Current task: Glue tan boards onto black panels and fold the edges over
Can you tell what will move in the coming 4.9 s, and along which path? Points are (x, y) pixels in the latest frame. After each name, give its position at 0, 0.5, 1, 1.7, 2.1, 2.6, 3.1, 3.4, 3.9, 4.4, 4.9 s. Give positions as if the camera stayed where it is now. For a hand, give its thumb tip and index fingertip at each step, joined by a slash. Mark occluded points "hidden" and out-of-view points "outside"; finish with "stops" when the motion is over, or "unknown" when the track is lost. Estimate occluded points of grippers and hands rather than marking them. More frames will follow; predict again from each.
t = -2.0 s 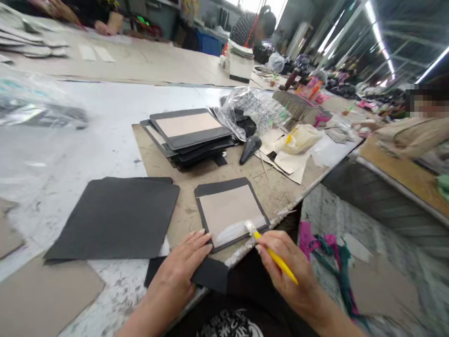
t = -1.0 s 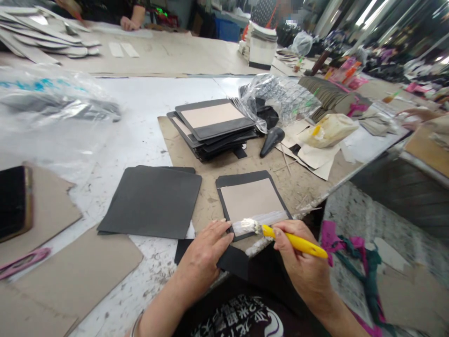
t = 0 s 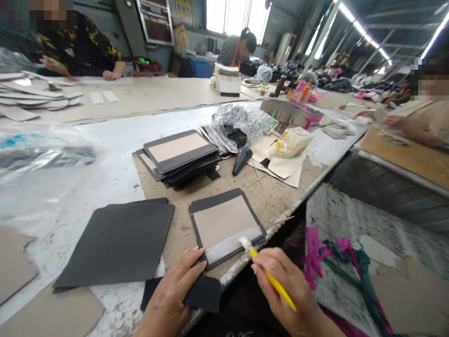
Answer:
yellow glue brush: (268, 273) (304, 250) (260, 270) (271, 269) (285, 276) (272, 228) (271, 226) stops
bunch of black fabric strips: (184, 293) (186, 280) (224, 308) (200, 328) (177, 320) (195, 248) (198, 245) stops
black fabric strip: hidden hidden (234, 295) (228, 320) (230, 314) (235, 246) (236, 243) (236, 244) (235, 245) (238, 244) (239, 243)
left hand: (188, 282)/(207, 264) (216, 276)/(221, 283) (247, 296)/(250, 327) (223, 319)/(230, 325) (202, 312)/(189, 335) (210, 249)/(203, 257) (210, 248)/(205, 252) stops
right hand: (264, 266)/(256, 261) (286, 244)/(278, 251) (238, 274)/(248, 288) (249, 271)/(249, 276) (264, 273)/(265, 276) (261, 230)/(267, 235) stops

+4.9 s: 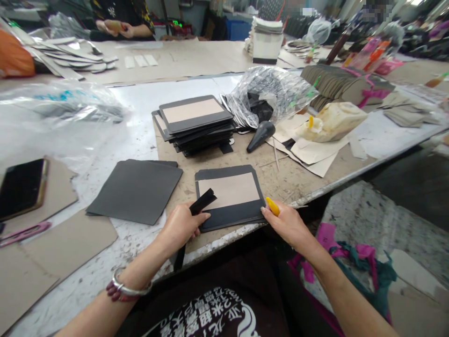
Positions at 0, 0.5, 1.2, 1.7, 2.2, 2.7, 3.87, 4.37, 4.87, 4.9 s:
yellow glue brush: (274, 208) (273, 208) (272, 207) (271, 207) (259, 214) (272, 210) (292, 212) (278, 141) (256, 25) (254, 14)
black panel with tan board: (229, 196) (229, 196) (229, 196) (229, 196) (229, 196) (229, 196) (233, 193) (236, 192) (213, 62) (211, 51)
bunch of black fabric strips: (196, 209) (197, 208) (200, 208) (219, 243) (208, 248) (209, 245) (168, 188) (162, 186) (165, 185) (167, 184)
black fabric strip: (234, 214) (234, 214) (232, 217) (228, 217) (224, 215) (224, 215) (225, 219) (224, 218) (195, 75) (192, 64)
left hand: (208, 214)/(203, 216) (208, 215)/(203, 217) (206, 216)/(203, 215) (211, 240)/(228, 224) (212, 239)/(230, 222) (211, 239)/(230, 222) (182, 183)/(184, 182) (171, 181)/(173, 187) stops
right hand: (265, 208)/(268, 215) (263, 209)/(269, 216) (262, 209)/(269, 215) (262, 208)/(266, 214) (252, 206)/(251, 207) (270, 209)/(269, 213) (267, 204)/(277, 202) unknown

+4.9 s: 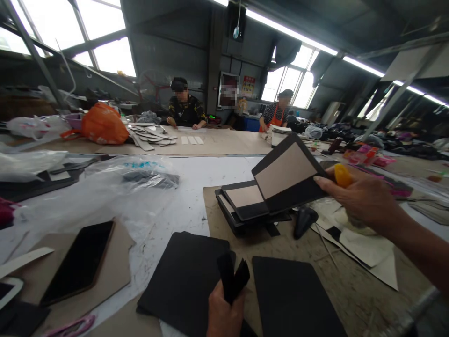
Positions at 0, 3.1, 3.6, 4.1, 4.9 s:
yellow glue brush: (344, 180) (398, 224) (416, 226) (392, 233) (311, 282)
bunch of black fabric strips: (233, 280) hidden hidden hidden outside
right hand: (307, 180)/(315, 180) (401, 222)/(392, 221) (416, 223)/(405, 222) (387, 233)/(383, 233) (312, 279)/(305, 277)

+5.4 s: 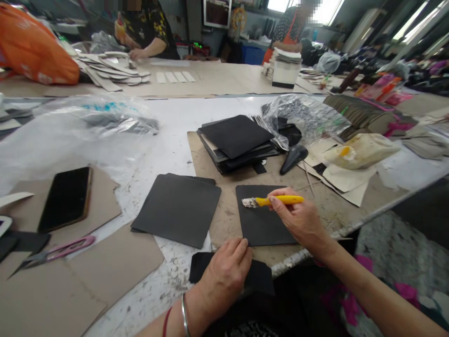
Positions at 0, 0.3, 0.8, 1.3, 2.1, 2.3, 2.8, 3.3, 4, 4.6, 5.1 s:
yellow glue brush: (273, 201) (272, 199) (293, 238) (319, 238) (351, 214) (351, 212) (353, 206) (354, 216) (356, 232) (367, 255) (321, 252)
bunch of black fabric strips: (232, 272) (231, 271) (232, 272) (232, 272) (234, 274) (227, 263) (238, 271) (237, 271) (235, 271) stops
left hand: (246, 260)/(253, 250) (245, 257)/(254, 250) (243, 260)/(252, 251) (240, 262)/(253, 250) (235, 263)/(253, 249) (248, 253)/(252, 247) (234, 263)/(257, 249) (235, 262)/(256, 249) (236, 263)/(256, 249) (236, 264)/(256, 250) (234, 267)/(254, 250)
right hand: (273, 198)/(270, 199) (273, 197)/(270, 198) (292, 233)/(289, 237) (322, 230)/(318, 233) (357, 214)/(344, 209) unknown

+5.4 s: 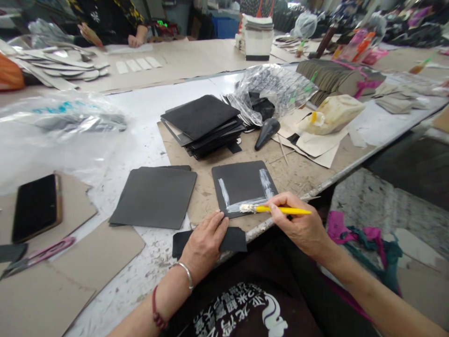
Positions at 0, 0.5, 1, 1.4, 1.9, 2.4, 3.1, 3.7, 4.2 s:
yellow glue brush: (275, 210) (309, 200) (252, 212) (239, 178) (235, 183) (246, 200) (254, 218) (299, 201) (320, 195)
right hand: (271, 207)/(270, 208) (302, 196)/(300, 198) (249, 210)/(247, 212) (237, 178)/(235, 178) (235, 185)/(234, 186) (244, 201)/(241, 200) (252, 217)/(249, 218) (297, 196)/(293, 198) (312, 187)/(307, 192)

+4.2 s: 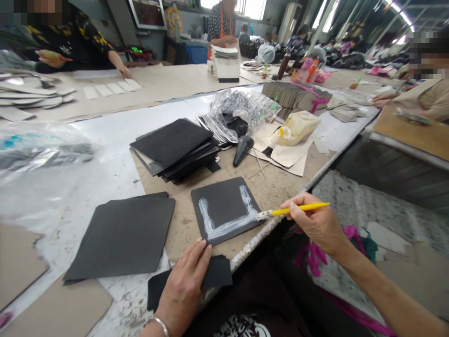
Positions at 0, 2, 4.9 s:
yellow glue brush: (293, 210) (337, 257) outside
bunch of black fabric strips: (191, 281) (218, 274) hidden
left hand: (189, 274)/(211, 249) (240, 277)/(242, 287) unknown
right hand: (285, 203)/(283, 207) (323, 252)/(322, 259) outside

